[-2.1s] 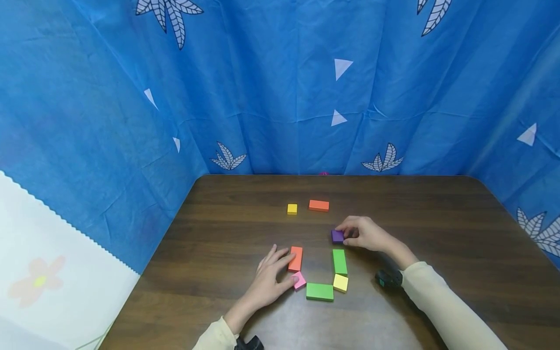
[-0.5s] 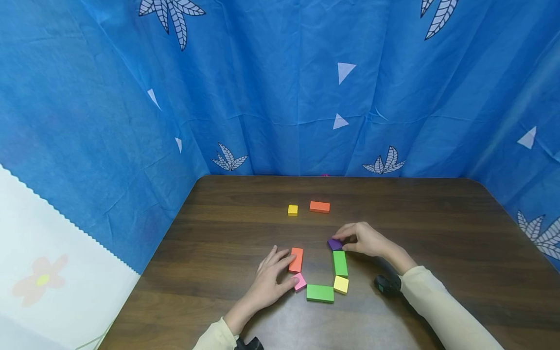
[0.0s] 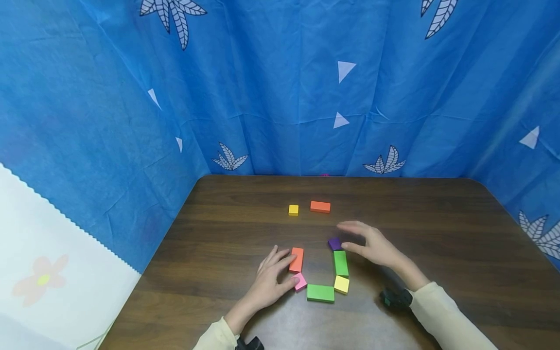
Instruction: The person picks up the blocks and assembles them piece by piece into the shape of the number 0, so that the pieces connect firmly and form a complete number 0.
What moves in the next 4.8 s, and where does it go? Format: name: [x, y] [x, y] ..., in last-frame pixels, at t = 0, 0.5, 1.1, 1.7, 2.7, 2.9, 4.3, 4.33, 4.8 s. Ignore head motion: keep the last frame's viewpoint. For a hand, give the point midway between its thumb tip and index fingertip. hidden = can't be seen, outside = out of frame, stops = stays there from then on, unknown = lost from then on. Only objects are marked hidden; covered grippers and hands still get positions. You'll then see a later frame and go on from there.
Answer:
bright yellow cube block: [293, 210] [293, 210] [293, 210] [293, 210] [293, 210] [293, 210] [294, 221] [295, 222] [301, 235]
right hand: [341, 239] [341, 262] [339, 265] unknown

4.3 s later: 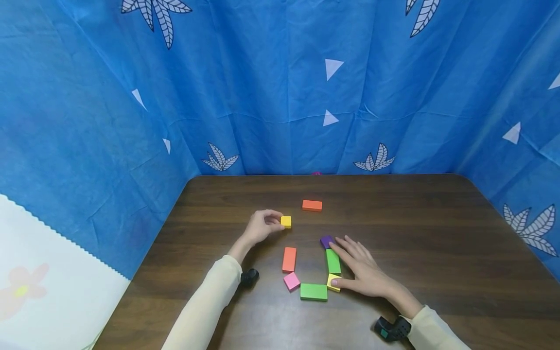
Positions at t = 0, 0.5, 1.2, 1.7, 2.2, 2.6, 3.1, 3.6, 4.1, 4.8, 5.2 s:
bright yellow cube block: [286, 222] [293, 235] [293, 240] stops
left hand: [282, 223] [289, 235] [291, 241] [290, 241] [292, 240] [291, 230] [292, 260] [293, 265] unknown

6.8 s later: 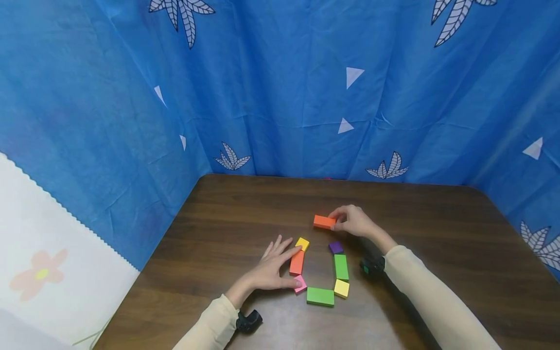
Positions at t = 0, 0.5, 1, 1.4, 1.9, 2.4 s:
orange rectangular block: [325, 223] [322, 231] [320, 237] stops
right hand: [331, 225] [328, 234] [326, 238] stops

